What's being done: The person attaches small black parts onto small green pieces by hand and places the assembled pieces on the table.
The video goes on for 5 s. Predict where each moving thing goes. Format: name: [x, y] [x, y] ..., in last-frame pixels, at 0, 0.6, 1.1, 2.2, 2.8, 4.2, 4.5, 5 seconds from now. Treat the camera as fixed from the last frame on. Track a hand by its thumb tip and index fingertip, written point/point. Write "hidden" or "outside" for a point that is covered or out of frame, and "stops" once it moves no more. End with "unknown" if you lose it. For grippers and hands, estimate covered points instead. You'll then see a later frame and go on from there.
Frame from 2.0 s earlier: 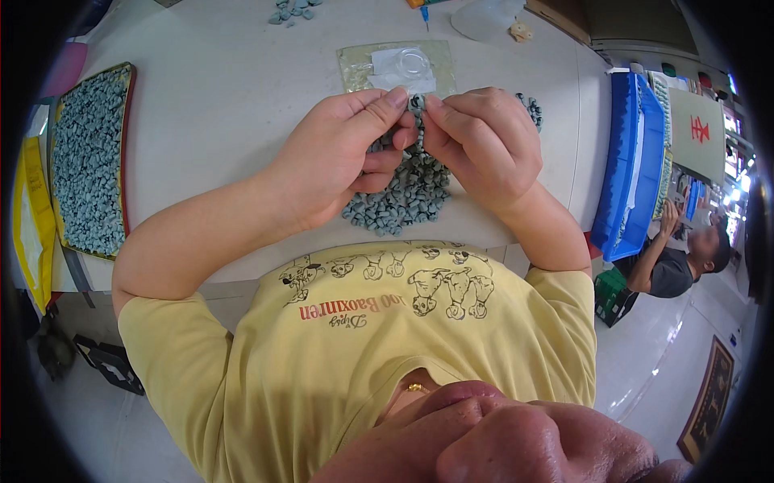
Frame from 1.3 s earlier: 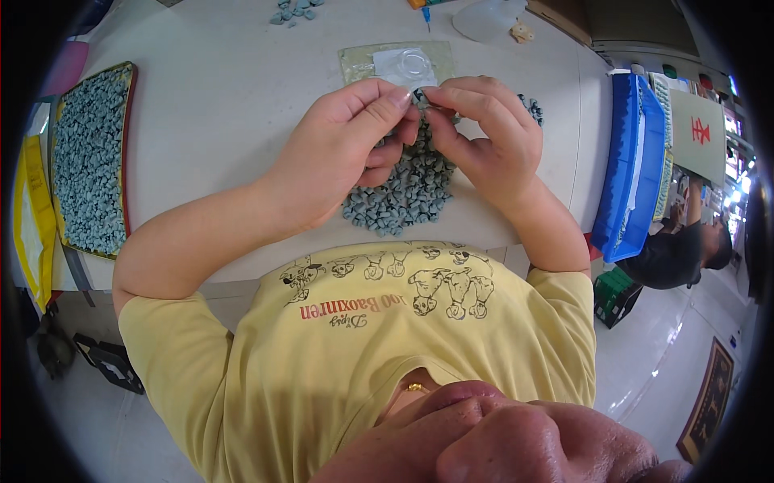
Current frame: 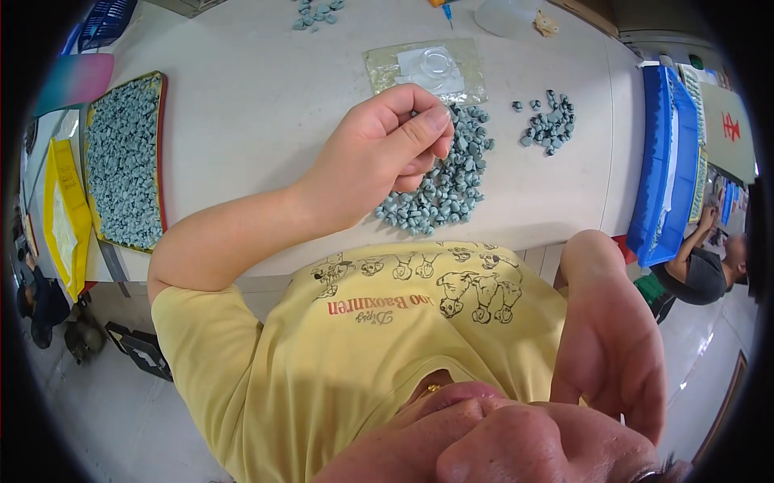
left hand: [442, 113]/[444, 130] [445, 130]/[449, 144] [445, 134]/[449, 148] [424, 152]/[428, 164] [416, 157]/[418, 172] [477, 128]/[476, 143] [481, 132]/[480, 146] [484, 130]/[484, 146]
right hand: [563, 438]/[600, 464] [556, 462]/outside [550, 480]/outside [524, 474]/outside outside [574, 109]/[577, 81] [576, 120]/[584, 96] [571, 134]/[591, 122]

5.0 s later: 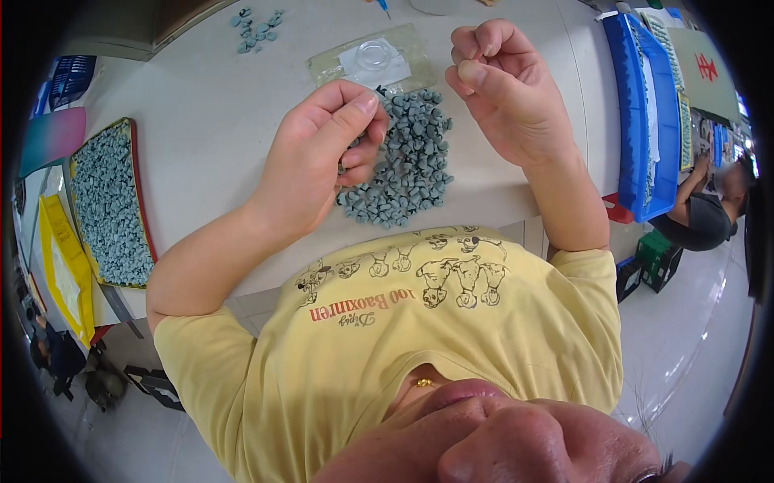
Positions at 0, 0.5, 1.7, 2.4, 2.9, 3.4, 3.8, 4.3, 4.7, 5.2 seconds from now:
small black and green part: [449, 79] [449, 79] [449, 79] [449, 79] [435, 76] [377, 110] [372, 114] [362, 90] [335, 81] [339, 84]
left hand: [366, 99]/[374, 114] [369, 96]/[377, 112] [209, 185]/[225, 189] [291, 128]/[301, 142] [302, 122]/[312, 132] [313, 128]/[320, 137] [315, 133]/[321, 147] [302, 112]/[311, 124] [257, 117]/[266, 129] [260, 122]/[271, 131]

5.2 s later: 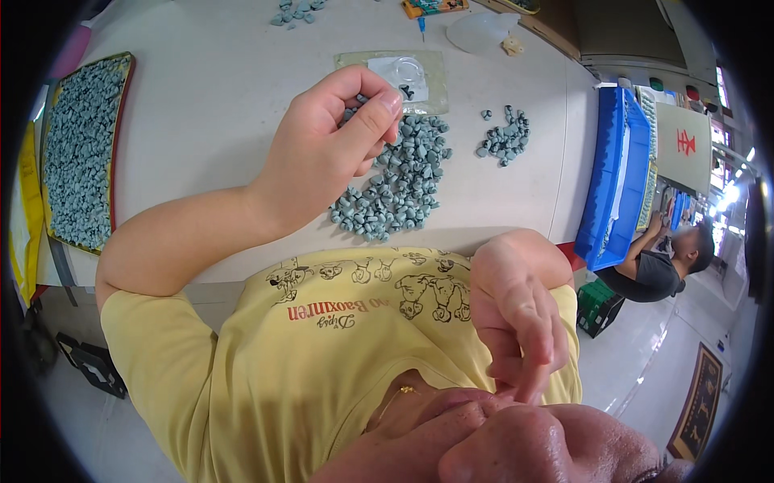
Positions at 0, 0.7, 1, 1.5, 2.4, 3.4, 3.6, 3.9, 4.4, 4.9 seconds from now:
small black and green part: [406, 91] [414, 111] hidden hidden hidden hidden hidden [415, 127] [401, 133] [473, 137]
small green piece: hidden hidden hidden hidden hidden hidden hidden [406, 143] [386, 148] [402, 163]
left hand: [392, 101]/[392, 115] [401, 115]/[401, 128] [401, 117]/[400, 125] [407, 125]/[407, 129] [406, 142]/[396, 155] [406, 134]/[396, 146] [408, 142]/[398, 153] [392, 133]/[390, 147] [376, 132]/[374, 149] [392, 152]/[381, 163]
right hand: [495, 363]/[492, 363] [502, 360]/[496, 378] [500, 357]/[496, 374] [513, 204]/[510, 227] [441, 146]/[430, 130] [443, 148]/[432, 128] [463, 152]/[454, 133] [467, 197]/[442, 188] [454, 202]/[423, 190] [460, 153]/[473, 105]

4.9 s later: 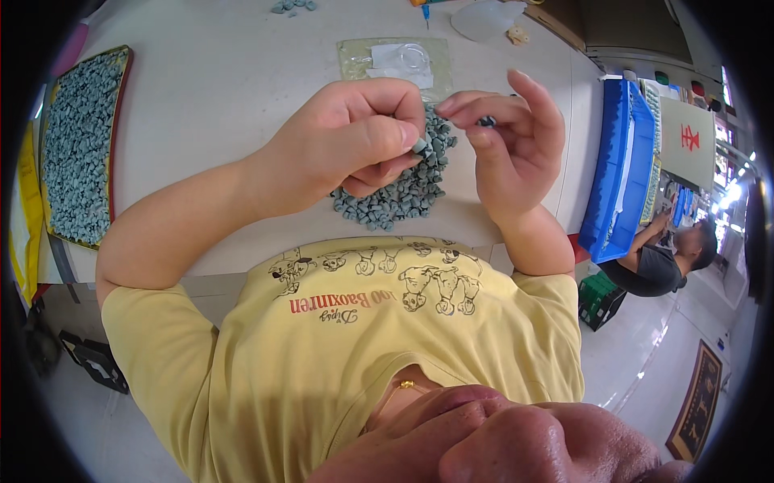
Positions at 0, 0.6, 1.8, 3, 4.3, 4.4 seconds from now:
small black and green part: [486, 122] [451, 151] [436, 115] [445, 69] [442, 98] [440, 100]
small green piece: [420, 145] [427, 154] [435, 117] [448, 69] [445, 99] [442, 101]
left hand: [410, 133]/[397, 144] [418, 156]/[403, 158] [427, 111]/[416, 123] [402, 128]/[427, 127] [406, 84]/[403, 119] [407, 84]/[401, 120]
right hand: [480, 136]/[494, 86] [439, 160]/[451, 135] [439, 121]/[443, 104] [448, 85]/[453, 67] [452, 104]/[456, 91] [450, 105]/[455, 93]

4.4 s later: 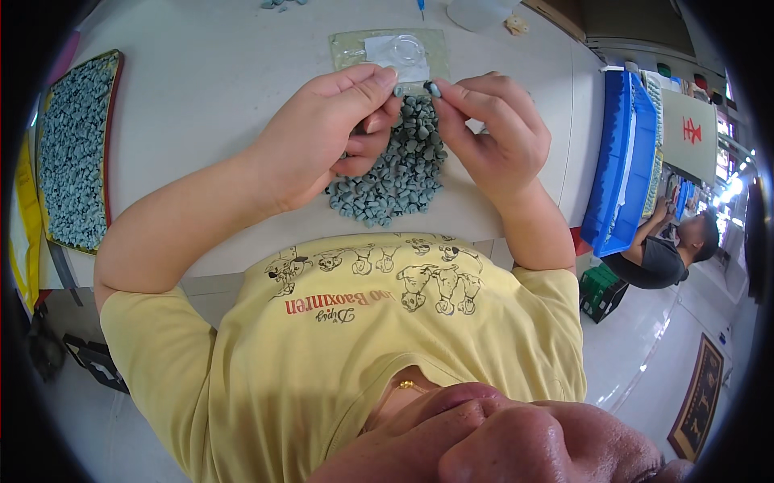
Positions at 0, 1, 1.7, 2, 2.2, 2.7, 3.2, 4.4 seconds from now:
small black and green part: [432, 89] [407, 118] hidden hidden hidden hidden hidden hidden
small black and green part: [488, 94] [488, 94] [488, 94] [488, 94] [490, 94] [420, 108] [413, 94] [427, 66]
small green piece: [434, 91] [407, 120] hidden hidden hidden hidden hidden hidden
left hand: [393, 72]/[387, 112] [398, 96]/[394, 140] [387, 78]/[386, 115] [407, 98]/[407, 127] [390, 90]/[411, 103] [407, 103]/[420, 126] [394, 104]/[412, 112] [385, 88]/[382, 115]
right hand: [444, 95]/[447, 81] [420, 124]/[423, 122] [494, 71]/[490, 57] [510, 93]/[508, 75] [491, 99]/[487, 79] [433, 114]/[432, 95] [436, 103]/[435, 91] [436, 84]/[439, 73]

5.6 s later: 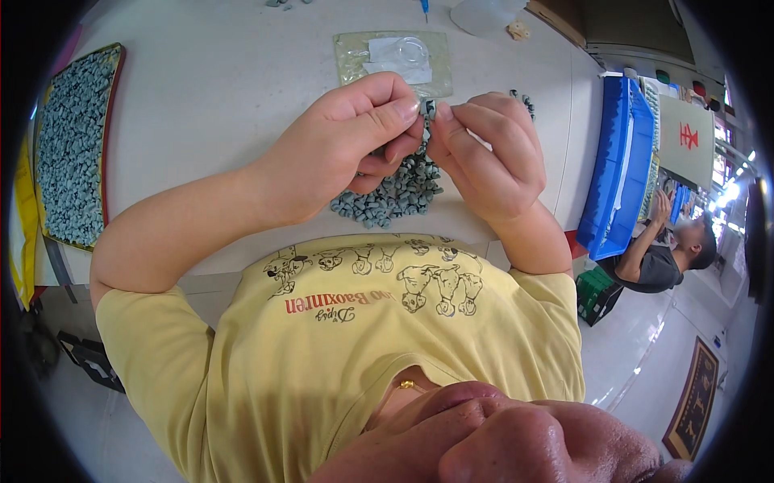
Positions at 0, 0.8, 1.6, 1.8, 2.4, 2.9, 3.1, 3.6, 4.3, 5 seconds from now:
small black and green part: hidden hidden [506, 115] [501, 111] [437, 104] [439, 112] [443, 112] [440, 111] [441, 108] [447, 116]
left hand: [413, 103]/[408, 133] [418, 105]/[413, 127] [412, 127]/[431, 112] [419, 117]/[435, 115] [420, 97]/[432, 119] [428, 104]/[426, 115] [431, 105]/[428, 116] [432, 104]/[424, 117] [435, 100]/[433, 115] [444, 107]/[427, 118]
right hand: [436, 119]/[447, 120] [455, 101]/[453, 83] [519, 118]/[512, 105] [511, 120]/[500, 101] [448, 112]/[447, 93] [442, 120]/[452, 102] [442, 121]/[454, 101] [442, 121]/[447, 100] [457, 117]/[456, 97] [454, 123]/[453, 104]

